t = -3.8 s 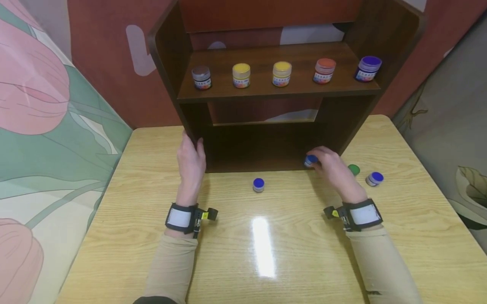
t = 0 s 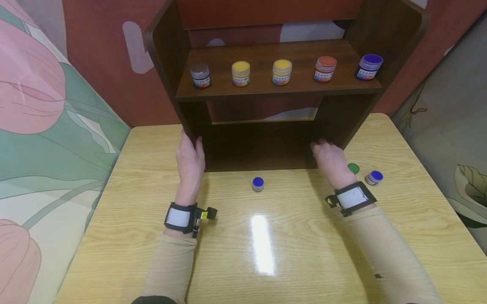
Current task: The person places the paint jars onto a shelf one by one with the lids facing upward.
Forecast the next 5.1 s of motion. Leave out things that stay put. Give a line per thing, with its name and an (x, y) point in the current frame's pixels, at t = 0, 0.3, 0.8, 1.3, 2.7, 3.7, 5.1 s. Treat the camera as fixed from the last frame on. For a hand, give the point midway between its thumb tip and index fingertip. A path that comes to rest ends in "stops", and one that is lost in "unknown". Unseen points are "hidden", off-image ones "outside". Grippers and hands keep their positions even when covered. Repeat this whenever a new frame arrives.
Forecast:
right hand: (321, 152) (321, 152) (321, 152) (296, 152) (252, 186) (254, 187) (256, 185)

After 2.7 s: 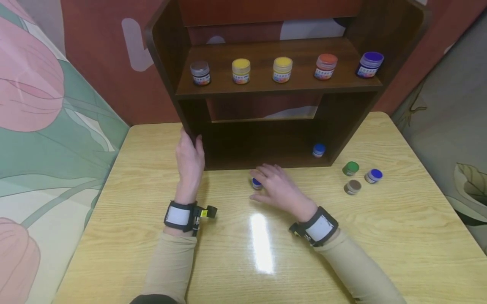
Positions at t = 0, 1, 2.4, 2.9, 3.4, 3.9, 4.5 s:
small paint jar with dark blue lid: (256, 182) hidden (257, 182) (260, 179) (267, 173) (272, 168) (278, 163)
right hand: (252, 185) (254, 186) (256, 183) (259, 179) (265, 172) (270, 167) (276, 162)

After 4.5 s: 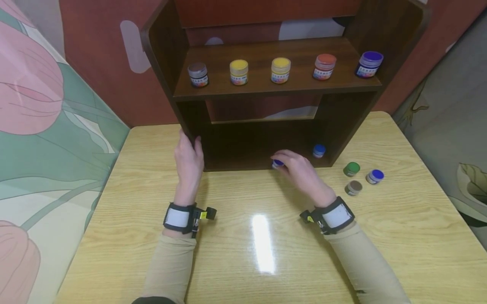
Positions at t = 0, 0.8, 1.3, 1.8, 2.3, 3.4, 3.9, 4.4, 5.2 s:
small paint jar with dark blue lid: (278, 164) (288, 157) (290, 155) (290, 152) stops
right hand: (276, 163) (288, 156) (290, 154) (290, 151) stops

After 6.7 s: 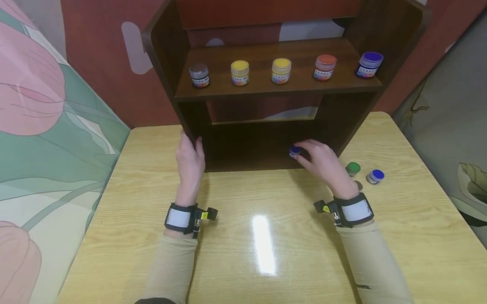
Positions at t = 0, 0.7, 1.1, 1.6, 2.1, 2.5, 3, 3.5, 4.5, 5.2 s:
small paint jar with brown lid: (358, 186) (358, 186) (358, 186) (358, 186) (358, 186) (353, 188) (353, 188) (348, 182) (328, 171) (310, 164)
right hand: (297, 151) (323, 167) (339, 176) (349, 183) (351, 190) (349, 192) (352, 189) (346, 181) (327, 171) (309, 165)

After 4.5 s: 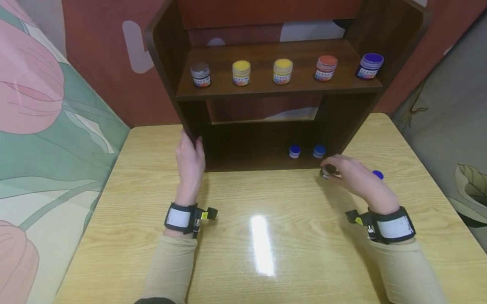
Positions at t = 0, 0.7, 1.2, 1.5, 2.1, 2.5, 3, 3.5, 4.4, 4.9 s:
small paint jar with brown lid: (328, 171) (311, 165) (303, 162) (299, 160) (288, 158) (284, 157) (281, 156) (278, 153) (269, 152) (267, 152)
right hand: (327, 171) (309, 165) (301, 161) (298, 160) (287, 157) (283, 156) (280, 156) (277, 153) (268, 152) (265, 152)

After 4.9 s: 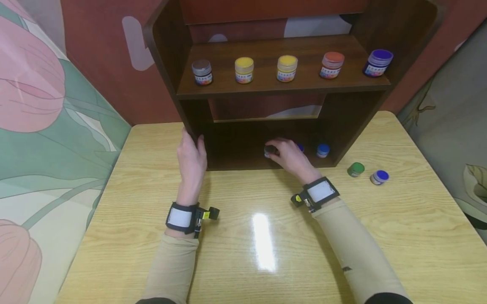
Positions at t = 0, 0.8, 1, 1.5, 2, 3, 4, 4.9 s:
right hand: (268, 151) (268, 150) (268, 150) (268, 151) (269, 149) (301, 161) (343, 168) (353, 172)

